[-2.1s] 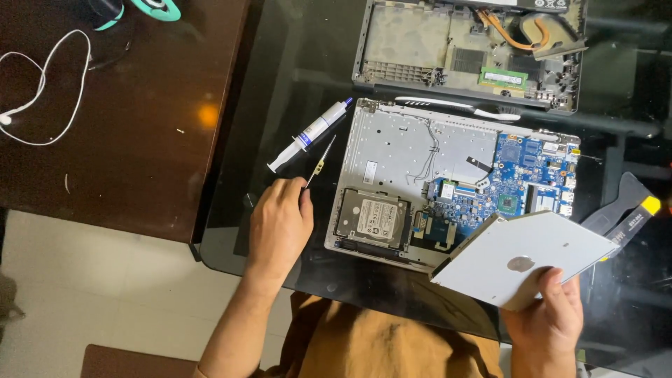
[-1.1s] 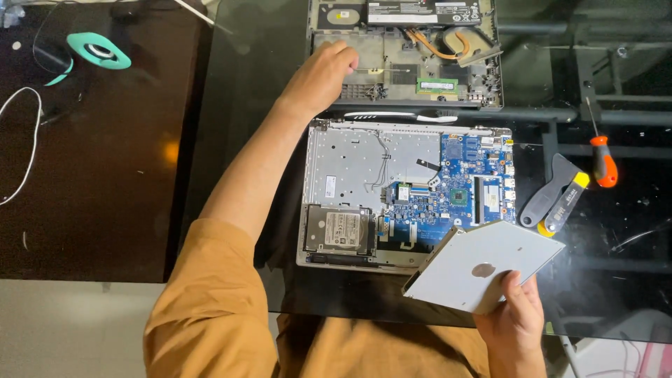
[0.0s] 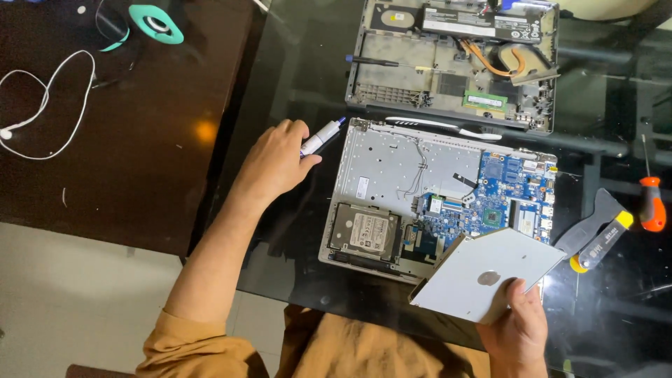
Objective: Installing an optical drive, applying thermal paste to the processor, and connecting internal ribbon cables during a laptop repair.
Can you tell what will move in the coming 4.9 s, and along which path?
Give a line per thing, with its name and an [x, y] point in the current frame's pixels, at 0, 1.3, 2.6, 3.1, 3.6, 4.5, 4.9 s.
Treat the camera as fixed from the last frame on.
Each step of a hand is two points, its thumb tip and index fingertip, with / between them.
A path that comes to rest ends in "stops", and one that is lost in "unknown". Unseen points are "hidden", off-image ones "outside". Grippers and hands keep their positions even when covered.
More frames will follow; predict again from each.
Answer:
silver optical drive: [488, 275] [500, 277] [417, 264] [378, 225] [333, 163] [351, 165] [332, 163]
thermal paste syringe: [317, 141] [403, 45] [398, 49] stops
small blue syringe cap: [341, 121] [446, 61] stops
left hand: [318, 161]/[304, 142] [435, 49]/[436, 49] [350, 250]/[366, 250] [341, 227]/[345, 199] [295, 145]/[302, 135] [316, 149]/[315, 134] [297, 148]/[297, 134]
right hand: [519, 281]/[511, 242] [536, 289]/[527, 259] [490, 289]/[502, 268] [426, 268]/[440, 266] [460, 267]/[471, 244] [434, 191]/[419, 190] [432, 185]/[429, 180]

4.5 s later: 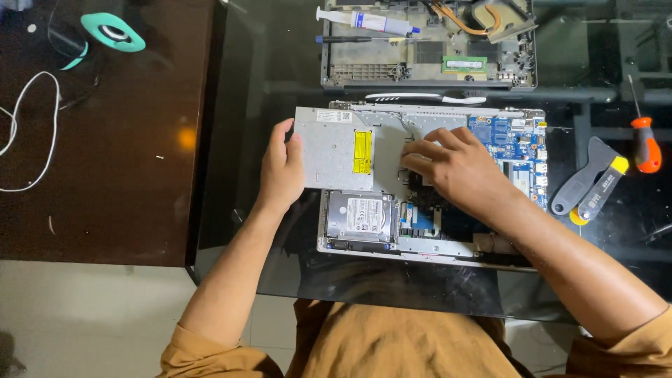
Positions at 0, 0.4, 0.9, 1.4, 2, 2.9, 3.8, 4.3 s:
silver optical drive: [335, 149] [316, 150] [324, 150] [339, 150] [347, 149] [370, 151] stops
left hand: [296, 138]/[294, 123] [277, 139]/[276, 125] [311, 144]/[284, 130] [334, 154]/[295, 130] [336, 157]/[311, 129] [356, 157]/[331, 141] [357, 160]/[330, 140] [346, 157]/[332, 143]
right hand: [423, 163]/[407, 164] [420, 157]/[416, 153] [431, 162]/[415, 156] [431, 121]/[433, 117] [429, 118]/[435, 114] [426, 160]/[433, 125] [430, 180]/[430, 155] [430, 183]/[431, 154]

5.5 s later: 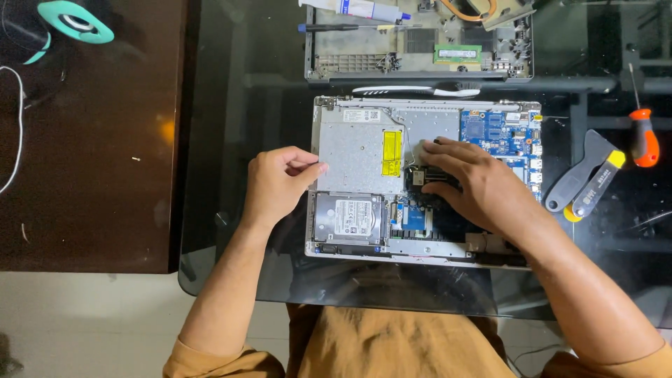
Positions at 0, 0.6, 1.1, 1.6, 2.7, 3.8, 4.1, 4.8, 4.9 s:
left hand: [319, 165]/[318, 158] [319, 158]/[318, 173] [320, 163]/[321, 177] [318, 158]/[319, 165] unknown
right hand: [421, 189]/[419, 158] [423, 188]/[417, 158] [422, 187]/[417, 159] [424, 189]/[418, 157] [438, 189]/[429, 157] [512, 155]/[515, 126] [547, 146]/[548, 116] [511, 162]/[513, 128] [510, 163]/[514, 128]

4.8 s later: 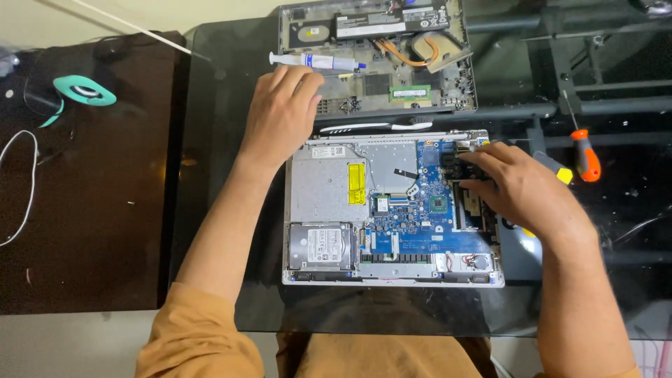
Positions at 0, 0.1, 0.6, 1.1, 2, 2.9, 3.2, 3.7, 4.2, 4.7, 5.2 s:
small black screwdriver with taped shaft: [332, 77] [332, 77] [331, 78] [326, 110] [303, 135] [299, 127] [294, 124] [298, 110] [319, 102] [328, 88] [335, 83]
left hand: [316, 96]/[319, 87] [314, 93]/[316, 78] [310, 82]/[318, 76] [297, 131]/[314, 121] [280, 148]/[286, 141] [272, 145]/[282, 137] [268, 145]/[277, 137] [271, 130]/[281, 119] [294, 117]/[304, 104] [308, 98]/[318, 88] [317, 85]/[318, 76]
right hand: [465, 185]/[463, 154] [464, 185]/[464, 154] [466, 186]/[464, 159] [466, 185]/[464, 157] [472, 172]/[472, 152] [472, 175]/[471, 152] [472, 176]/[470, 152] [580, 155]/[592, 129] [526, 234]/[534, 212] [426, 274]/[428, 228] [404, 217]/[407, 181]

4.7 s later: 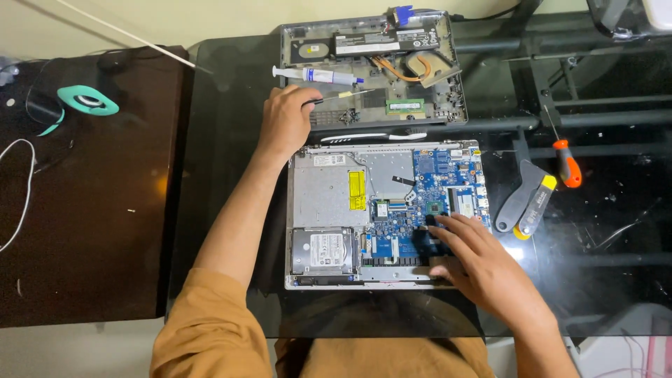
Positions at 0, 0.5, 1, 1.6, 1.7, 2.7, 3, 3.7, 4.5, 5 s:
thermal paste syringe: [317, 76] [317, 76] [320, 69] [368, 202] [366, 208] [349, 238] [341, 238] [280, 267] [231, 251] [331, 198]
small blue syringe cap: [360, 81] [360, 81] [363, 72] [422, 214] [417, 217] [407, 215] [413, 214] [394, 125] [377, 113] [377, 113]
left hand: [311, 106]/[322, 96] [321, 94]/[322, 85] [319, 78]/[318, 65] [346, 199]/[364, 190] [346, 204]/[361, 198] [357, 254]/[346, 225] [341, 250]/[340, 235] [277, 284]/[258, 265] [211, 241]/[204, 219] [247, 176]/[311, 216]
right hand: [430, 272]/[431, 227] [407, 217]/[409, 183] [429, 208]/[429, 184] [427, 216]/[418, 209] [421, 220]/[414, 212] [418, 211]/[410, 213] [419, 208]/[415, 213] [397, 127]/[396, 121] [441, 139]/[444, 111] [485, 160]/[492, 153]

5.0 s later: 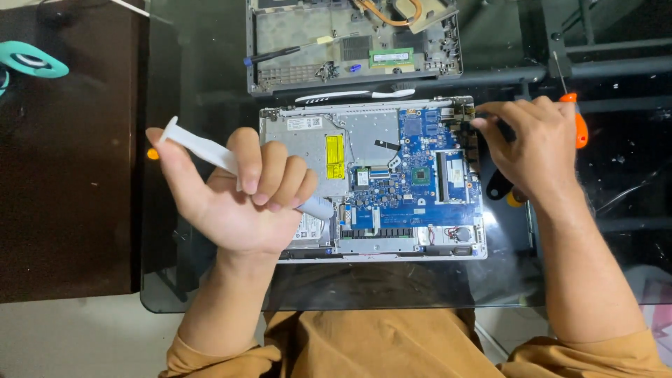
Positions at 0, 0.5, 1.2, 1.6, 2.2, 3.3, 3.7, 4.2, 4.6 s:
thermal paste syringe: [252, 173] [343, 212] [300, 111] [418, 114] [407, 118] [416, 118] stops
left hand: [153, 147]/[246, 194] [311, 228]/[342, 240] [191, 44]/[260, 121] [379, 48]/[404, 117] [375, 65]/[397, 127] [393, 65]/[407, 126] stops
right hand: [474, 121]/[482, 112] [456, 137]/[464, 124] [447, 140]/[450, 131] [449, 138]/[456, 136] stops

